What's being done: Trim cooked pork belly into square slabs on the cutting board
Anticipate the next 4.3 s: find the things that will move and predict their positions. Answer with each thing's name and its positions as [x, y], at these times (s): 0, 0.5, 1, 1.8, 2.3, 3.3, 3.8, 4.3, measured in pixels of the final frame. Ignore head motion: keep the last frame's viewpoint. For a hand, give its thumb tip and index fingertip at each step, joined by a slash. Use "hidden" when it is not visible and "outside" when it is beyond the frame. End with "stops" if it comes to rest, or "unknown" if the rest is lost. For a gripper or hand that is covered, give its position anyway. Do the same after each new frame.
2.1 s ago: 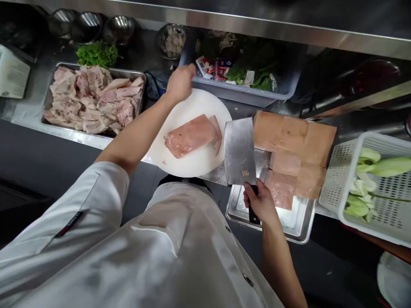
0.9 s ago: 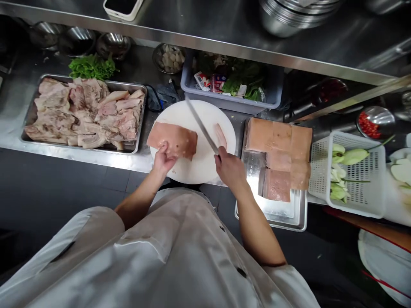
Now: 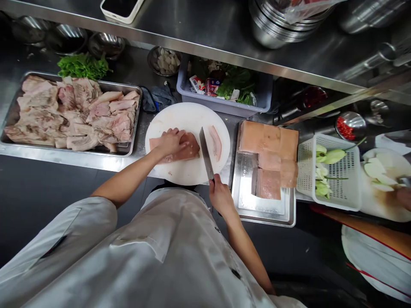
cleaver with black handle: [207, 157] [195, 146] [192, 128] [192, 131] [195, 123] [183, 136] [191, 144] [195, 163]
small pork belly slab: [177, 147] [172, 147] [172, 147] [172, 148] [170, 147] [158, 149] [158, 149] [172, 150]
short pork strip: [216, 142] [216, 142] [216, 142] [216, 142] [216, 142] [161, 103] [118, 101] hidden
thin pork edge trimming: hidden hidden hidden [199, 145] [187, 136] [158, 112] hidden hidden
left hand: [186, 144]/[185, 134] [188, 144]/[191, 138] [189, 144]/[193, 137] [188, 146]/[191, 139] [186, 145]/[189, 139] [176, 128]/[171, 109] [136, 127]/[140, 125] [171, 150]/[167, 143]
right hand: [211, 182]/[211, 181] [199, 172]/[199, 170] [198, 162]/[198, 161] [196, 164]/[197, 159] [198, 150]/[199, 148] [189, 163]/[192, 165] [193, 171]/[196, 174] [193, 183]/[193, 182]

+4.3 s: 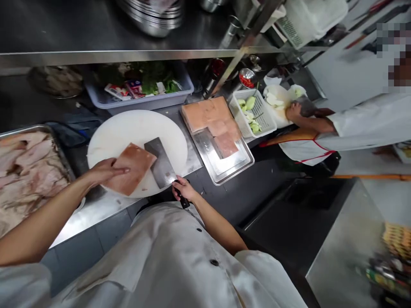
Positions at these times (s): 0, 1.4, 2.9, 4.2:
cleaver with black handle: [162, 166] [240, 143] [145, 151] [141, 145]
small pork belly slab: [130, 169] [216, 140] [194, 144] [194, 144]
left hand: [131, 169]/[122, 165] [206, 144]/[204, 138] unknown
right hand: [171, 183]/[171, 183] [246, 159]/[247, 163] [148, 173]/[160, 172] [144, 165]/[157, 169]

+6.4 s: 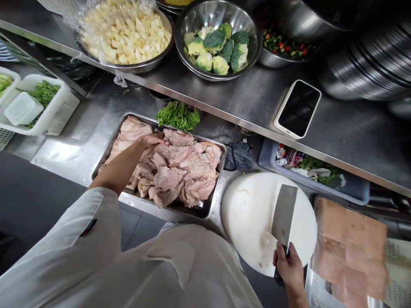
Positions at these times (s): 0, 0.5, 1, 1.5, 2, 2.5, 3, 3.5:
cleaver with black handle: [284, 217] [283, 217] [289, 219] [288, 219] [290, 219] [231, 206] [299, 243] [311, 284]
large pork belly slab: [177, 147] [180, 155] [168, 166] [170, 163] [171, 161] [207, 179] [317, 215] [317, 225]
left hand: [169, 147]/[172, 138] [176, 172]/[177, 151] [175, 148]/[175, 151] [172, 150]/[176, 151] [172, 149]/[174, 149] [211, 170]/[206, 161] [301, 222]/[309, 205] [295, 220]/[293, 212]
right hand: [275, 239]/[280, 251] [274, 239]/[278, 251] [277, 241]/[279, 252] [276, 239]/[279, 251] [276, 240]/[277, 251] [232, 223]/[232, 225] [308, 265]/[293, 256] outside

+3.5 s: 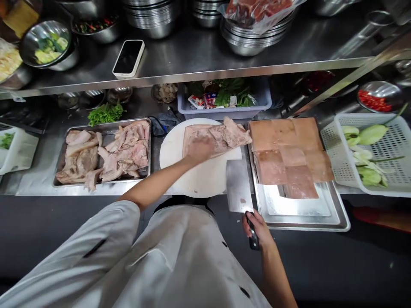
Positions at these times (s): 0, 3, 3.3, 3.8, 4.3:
cleaver with black handle: [240, 189] [172, 113] [171, 124] [151, 142] [136, 150]
large pork belly slab: [215, 139] [195, 139] stops
left hand: [206, 145]/[207, 141] [128, 160]/[135, 162] [114, 158]/[120, 154] [77, 145]/[82, 138] [95, 159]/[94, 151]
right hand: [245, 211]/[245, 216] [173, 128]/[180, 130] [170, 143]/[177, 144] [152, 166]/[159, 167] [133, 175]/[143, 173]

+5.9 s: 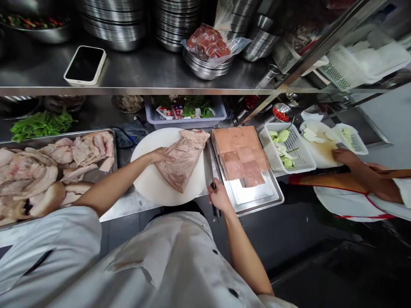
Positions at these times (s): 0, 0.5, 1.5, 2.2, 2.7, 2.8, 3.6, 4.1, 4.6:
cleaver with black handle: [209, 169] [192, 151] [187, 156] [168, 150] [166, 166] [169, 180] [104, 187] [194, 165] [207, 164]
large pork belly slab: [182, 158] [175, 158] [175, 153] [177, 152] [178, 152] [178, 153] [172, 155] [168, 155] [177, 158]
ragged pork meat offcut: hidden hidden hidden hidden [151, 165] [150, 167] [100, 168] [89, 149] [89, 149]
left hand: [175, 161]/[174, 155] [192, 160]/[193, 160] [169, 167]/[163, 151] [167, 167]/[159, 151] [164, 169]/[156, 153] [163, 168]/[156, 153] [108, 171]/[90, 158] [140, 158]/[139, 157] [176, 155]/[175, 149]
right hand: [206, 186]/[211, 187] [204, 159]/[203, 156] [194, 174]/[197, 176] [177, 170]/[180, 172] [171, 181]/[175, 183] [170, 185]/[174, 187] [111, 198]/[117, 196] [201, 186]/[205, 185] [213, 182]/[213, 180]

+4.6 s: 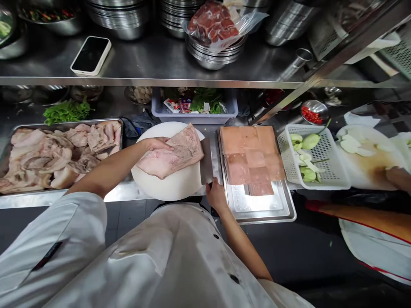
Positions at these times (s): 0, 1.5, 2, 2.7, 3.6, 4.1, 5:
cleaver with black handle: [206, 164] [174, 152] [170, 140] [181, 162] [175, 142] [170, 135] [184, 145]
large pork belly slab: [172, 154] [163, 164] stops
left hand: [173, 151]/[175, 144] [172, 152]/[170, 144] [172, 152]/[171, 144] [175, 161]/[172, 149] [176, 162]/[174, 152] [174, 160]/[173, 152] [174, 159]/[172, 151]
right hand: [209, 184]/[210, 182] [183, 175]/[183, 171] [179, 160]/[178, 156] [191, 187]/[189, 184] [187, 178]/[183, 174] [177, 157]/[175, 155] [197, 176]/[196, 172]

